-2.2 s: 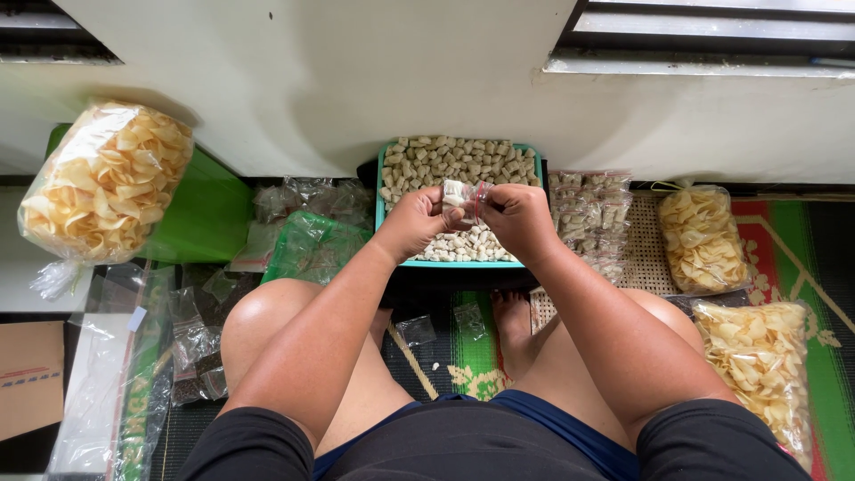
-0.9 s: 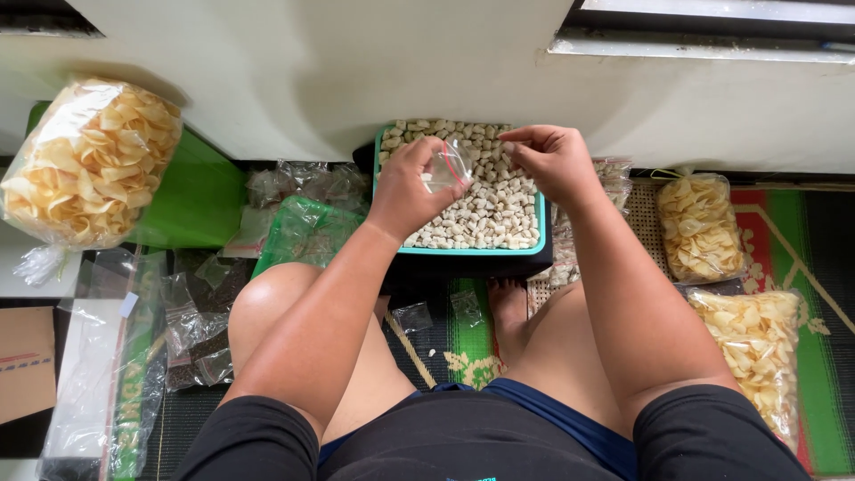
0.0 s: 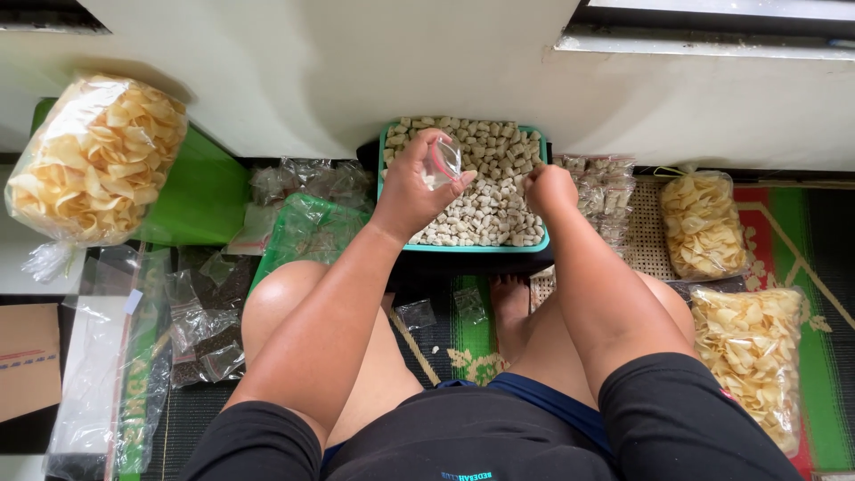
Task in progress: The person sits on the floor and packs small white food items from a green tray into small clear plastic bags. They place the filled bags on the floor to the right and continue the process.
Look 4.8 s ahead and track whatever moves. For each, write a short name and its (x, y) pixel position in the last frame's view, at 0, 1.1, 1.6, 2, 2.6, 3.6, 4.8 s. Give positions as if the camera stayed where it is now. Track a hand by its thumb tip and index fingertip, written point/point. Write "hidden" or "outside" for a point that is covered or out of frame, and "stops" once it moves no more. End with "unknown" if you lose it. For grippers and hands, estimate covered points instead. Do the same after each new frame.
small clear plastic bag: (442, 163) (471, 194) (479, 165) (442, 154) (427, 155) (431, 165) (460, 189)
left hand: (472, 176)/(448, 142) (483, 208)/(472, 185) (497, 171)/(474, 158) (459, 172)/(434, 148) (448, 175)/(424, 148) (454, 185)/(430, 154) (471, 209)/(459, 190)
right hand: (524, 182)/(524, 182) (481, 200)/(478, 197) (495, 171)/(486, 163) (500, 175)/(502, 171) (503, 202)/(503, 203) (491, 169)/(493, 164) (465, 186)/(465, 183)

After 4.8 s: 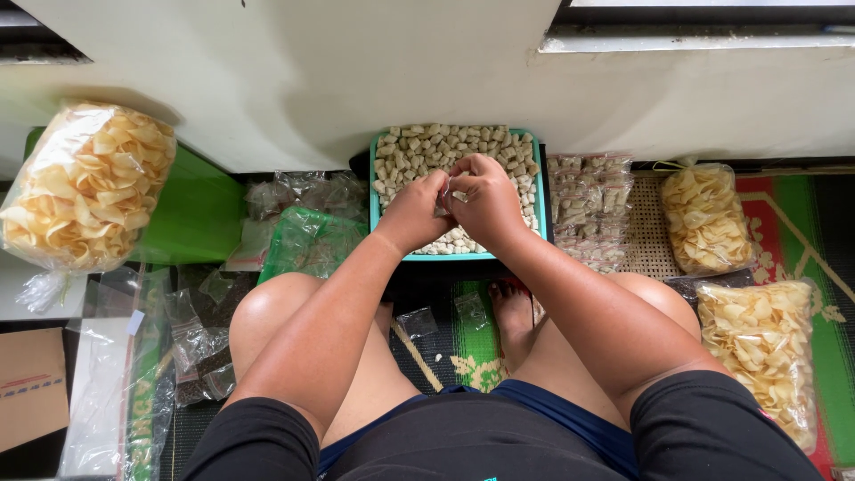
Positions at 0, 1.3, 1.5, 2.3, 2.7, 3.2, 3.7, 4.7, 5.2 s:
small clear plastic bag: (445, 199) (438, 199) (433, 198) (449, 202) (452, 212) (444, 216) (427, 204) stops
small white food piece: hidden hidden hidden (460, 187) (448, 209) hidden hidden hidden hidden
left hand: (458, 218)/(445, 200) (456, 215)/(437, 189) (452, 215)/(434, 187) (461, 221)/(438, 196) (468, 230)/(448, 207) (462, 233)/(444, 217) (447, 215)/(428, 200) stops
right hand: (449, 196)/(449, 193) (522, 175)/(527, 174) (521, 174)/(524, 172) (466, 198)/(467, 190) (461, 214)/(456, 204) (444, 219)/(445, 217) (500, 195)/(501, 188) (504, 228)/(510, 215) (479, 194)/(479, 179)

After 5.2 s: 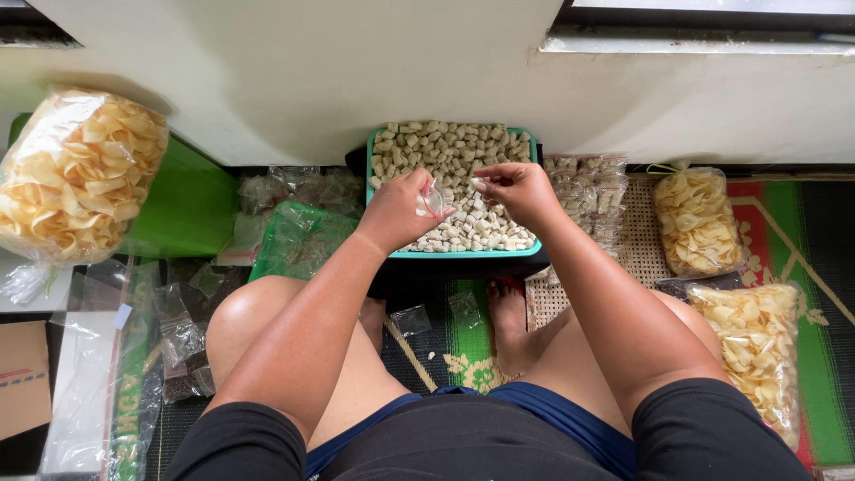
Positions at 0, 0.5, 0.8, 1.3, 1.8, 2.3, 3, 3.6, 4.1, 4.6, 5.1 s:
small clear plastic bag: (430, 202) (444, 211) (446, 213) (444, 208) (437, 200) (435, 203) (419, 200) (437, 202) (449, 218) (448, 213) (442, 201)
small white food piece: (478, 183) (445, 206) hidden hidden hidden hidden hidden hidden hidden hidden hidden
small white food piece: hidden hidden hidden hidden hidden hidden hidden (464, 179) (451, 215) (445, 209) hidden
left hand: (446, 217)/(428, 195) (457, 228)/(442, 207) (456, 229)/(444, 210) (457, 227)/(445, 204) (450, 217)/(435, 192) (450, 216)/(431, 195) (431, 216)/(415, 193) (452, 221)/(431, 196) (472, 239)/(452, 212) (469, 231)/(449, 210) (465, 223)/(446, 194)
right hand: (478, 189)/(477, 174) (451, 211)/(452, 198) (454, 210)/(453, 204) (453, 206)/(446, 201) (493, 189)/(492, 184) (490, 215)/(493, 215) (474, 212)/(474, 206) (462, 191)/(467, 172) (455, 229)/(453, 216) (459, 214)/(449, 213) (457, 202)/(459, 194)

